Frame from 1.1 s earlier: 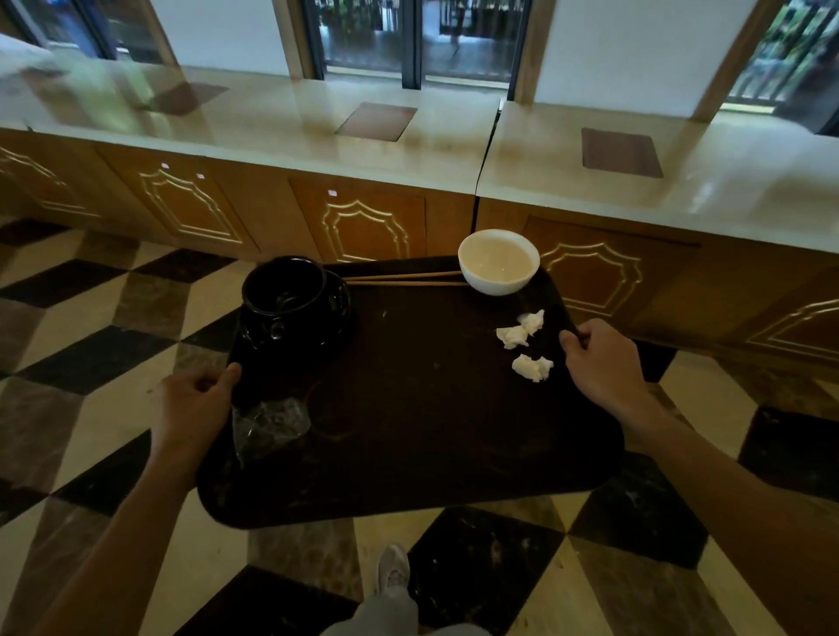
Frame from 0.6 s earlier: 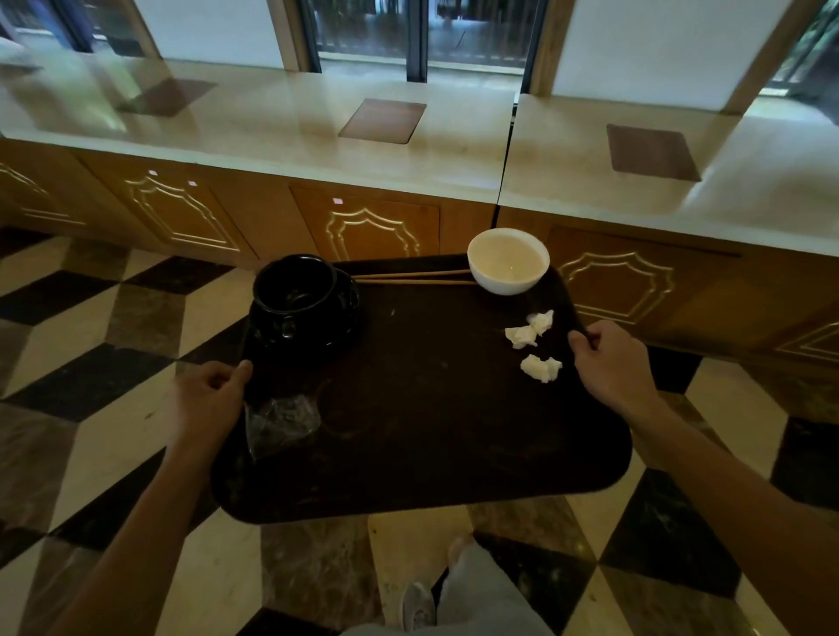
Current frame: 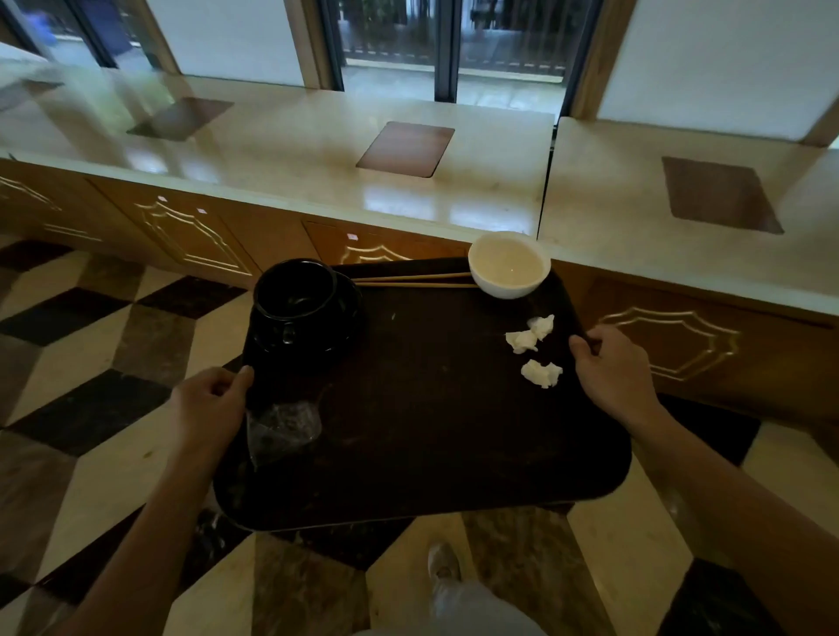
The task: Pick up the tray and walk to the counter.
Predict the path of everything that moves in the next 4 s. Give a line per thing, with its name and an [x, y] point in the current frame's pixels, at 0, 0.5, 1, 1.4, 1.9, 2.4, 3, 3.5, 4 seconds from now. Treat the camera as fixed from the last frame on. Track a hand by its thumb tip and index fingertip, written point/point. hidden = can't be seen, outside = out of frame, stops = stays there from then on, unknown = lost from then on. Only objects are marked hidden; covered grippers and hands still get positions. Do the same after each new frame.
dark serving tray with dishes: [422, 391] [403, 306] [351, 236] [336, 204] [338, 161] [351, 140] [358, 131] [374, 154] [385, 165]
left hand: [248, 367]/[253, 384] [257, 291]/[260, 304] [233, 213]/[234, 226] [231, 185]/[231, 194] [244, 147]/[246, 155] [269, 127]/[268, 135] [295, 115]/[294, 123] [318, 142]/[316, 147] [328, 151]/[328, 153]
right hand: [573, 336]/[579, 344] [525, 262]/[529, 268] [460, 210]/[466, 216] [435, 177]/[440, 183] [426, 137]/[429, 147] [433, 124]/[434, 130] [433, 130]/[432, 135] [442, 154]/[440, 157] [453, 169]/[453, 175]

